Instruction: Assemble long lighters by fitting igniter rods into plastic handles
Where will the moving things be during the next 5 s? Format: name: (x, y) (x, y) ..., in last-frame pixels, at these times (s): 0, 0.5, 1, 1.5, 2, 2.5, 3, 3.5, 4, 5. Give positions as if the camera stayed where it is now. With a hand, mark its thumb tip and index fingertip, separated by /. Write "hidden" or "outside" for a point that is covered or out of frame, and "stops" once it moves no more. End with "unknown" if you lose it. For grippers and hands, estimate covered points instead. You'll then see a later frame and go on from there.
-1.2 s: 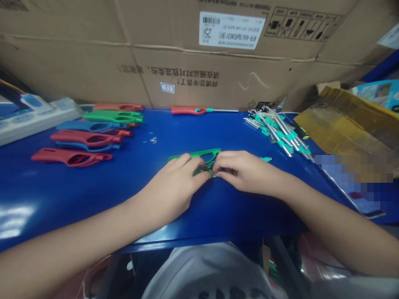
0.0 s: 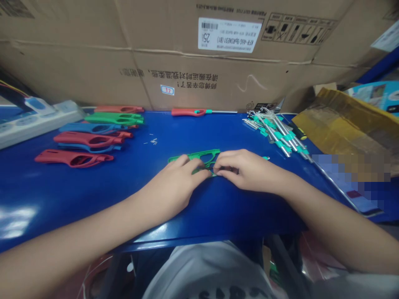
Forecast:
left hand: (193, 180)/(210, 176) (193, 179)/(209, 177) (193, 179)/(210, 176) (193, 179)/(210, 176) (193, 178)/(209, 176) (193, 179)/(210, 176) (194, 178)/(211, 176) (198, 176)/(209, 176) (197, 175)/(208, 177) (205, 180)/(204, 171)
right hand: (219, 172)/(215, 176) (220, 172)/(216, 177) (220, 171)/(217, 176) (220, 172)/(216, 177) (220, 170)/(217, 175) (220, 170)/(216, 176) (221, 172)/(217, 176) (224, 160)/(223, 166) (265, 133)/(265, 135) (242, 148)/(243, 150)

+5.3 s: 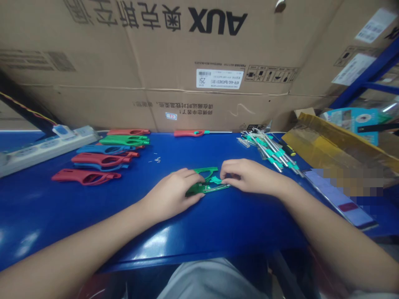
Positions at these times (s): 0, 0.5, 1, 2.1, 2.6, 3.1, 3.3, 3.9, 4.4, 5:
metal igniter rod with teal tip: (229, 185) (234, 183) (241, 181) (239, 180) (238, 181) (227, 186) hidden hidden hidden hidden
teal plastic trigger: (216, 180) (212, 183) (210, 186) stops
right hand: (224, 181)/(223, 183) (222, 183)/(221, 187) (215, 189)/(213, 189) (215, 187)/(216, 187) (216, 187)/(218, 190) (215, 190)/(216, 190) (217, 191)/(219, 190) (217, 187)/(219, 191) (215, 189)/(219, 188) (214, 189)/(217, 186)

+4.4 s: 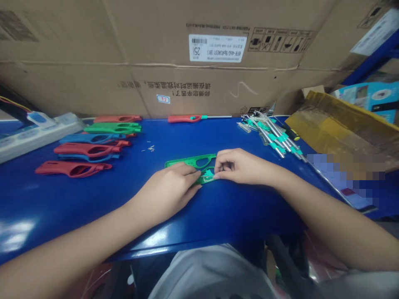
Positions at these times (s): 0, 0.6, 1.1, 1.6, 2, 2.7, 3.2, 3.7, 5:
left hand: (199, 185)/(200, 178) (198, 184)/(201, 181) (198, 184)/(207, 172) (198, 186)/(210, 172) (198, 186)/(213, 176) (197, 186)/(213, 175) (198, 185)/(213, 177) (198, 183)/(212, 172) (206, 173)/(208, 156)
right hand: (214, 178)/(218, 176) (212, 178)/(216, 174) (214, 173)/(216, 173) (216, 170)/(218, 169) (221, 175)/(219, 172) (222, 177)/(219, 175) (220, 186)/(218, 186) (256, 138)/(259, 132) (219, 157)/(223, 153)

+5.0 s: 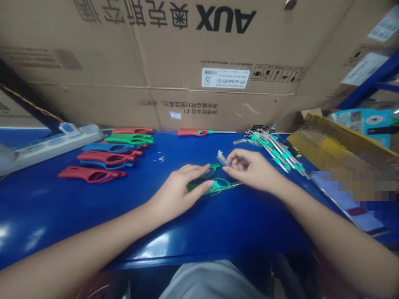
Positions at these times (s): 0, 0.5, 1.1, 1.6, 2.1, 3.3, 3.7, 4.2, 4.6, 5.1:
metal igniter rod with teal tip: (237, 184) (241, 183) (247, 182) (246, 184) hidden hidden hidden hidden hidden hidden
small piezo igniter with wire: (222, 159) (204, 166) (204, 170) (204, 175) (203, 175) (210, 181) (209, 182) (210, 184) (211, 184) (211, 180)
left hand: (213, 184)/(215, 169) (207, 171)/(208, 164) (211, 172)/(210, 168) (206, 172)/(203, 178) (211, 176)/(207, 176) (210, 179)/(208, 189) (211, 180)/(209, 191) stops
right hand: (225, 170)/(229, 166) (221, 191)/(219, 189) (219, 192)/(217, 192) (212, 191)/(215, 189) (212, 186)/(215, 183) (212, 181)/(215, 186) (213, 183)/(215, 186) (213, 185)/(215, 187) (212, 185)/(214, 187) (213, 178)/(217, 180)

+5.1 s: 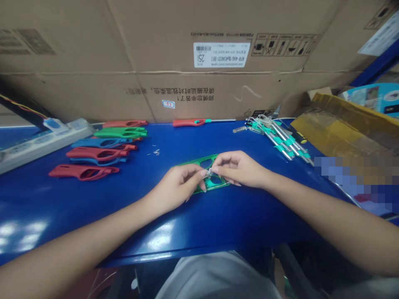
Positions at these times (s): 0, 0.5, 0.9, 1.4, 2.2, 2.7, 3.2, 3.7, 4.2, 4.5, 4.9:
green handle base half: (208, 184) (208, 184) (208, 184) (208, 184) (208, 184) (204, 186) (202, 186) stops
small piezo igniter with wire: (208, 173) (208, 173) (208, 172) (208, 174) (206, 179) (203, 184) (202, 184) (200, 185) stops
left hand: (209, 172)/(205, 187) (207, 172)/(207, 186) (209, 171)/(208, 186) (208, 173)/(208, 189) (203, 179)/(201, 187) (200, 187)/(199, 189) (199, 187)/(197, 187) (193, 192)/(196, 189) (192, 190)/(197, 189) (191, 190)/(194, 193) (191, 194)/(192, 190)
right hand: (210, 170)/(215, 172) (209, 172)/(214, 174) (210, 168)/(214, 170) (210, 175)/(214, 174) (210, 174)/(210, 173) (210, 174)/(210, 174) (210, 175)/(211, 176) (210, 178)/(210, 180) (213, 188)/(201, 186) (214, 195)/(202, 187) (219, 201)/(201, 189)

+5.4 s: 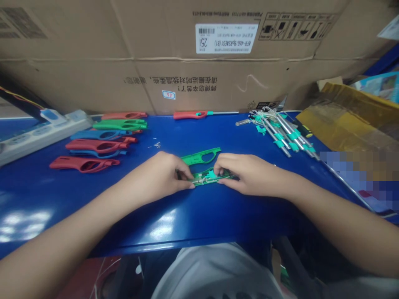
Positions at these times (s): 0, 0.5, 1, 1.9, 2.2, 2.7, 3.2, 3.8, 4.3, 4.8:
green handle cover half: (197, 157) (197, 157) (197, 157) (197, 157) (197, 157) (197, 157) (204, 159) (205, 151) (209, 160) (207, 172)
left hand: (192, 186)/(193, 183) (190, 185)/(195, 184) (193, 181)/(196, 181) (201, 181)/(211, 181) (202, 182)/(212, 181) (200, 177)/(207, 176) (194, 181)/(197, 179) (199, 165)/(202, 150) (196, 167)/(201, 156) (194, 180)/(198, 173)
right hand: (221, 181)/(218, 176) (220, 183)/(219, 181) (222, 176)/(219, 178) (222, 178)/(220, 181) (222, 177)/(220, 182) (221, 171)/(214, 172) (224, 162)/(220, 161) (226, 148)/(227, 148) (219, 166)/(210, 152) (217, 179)/(209, 168)

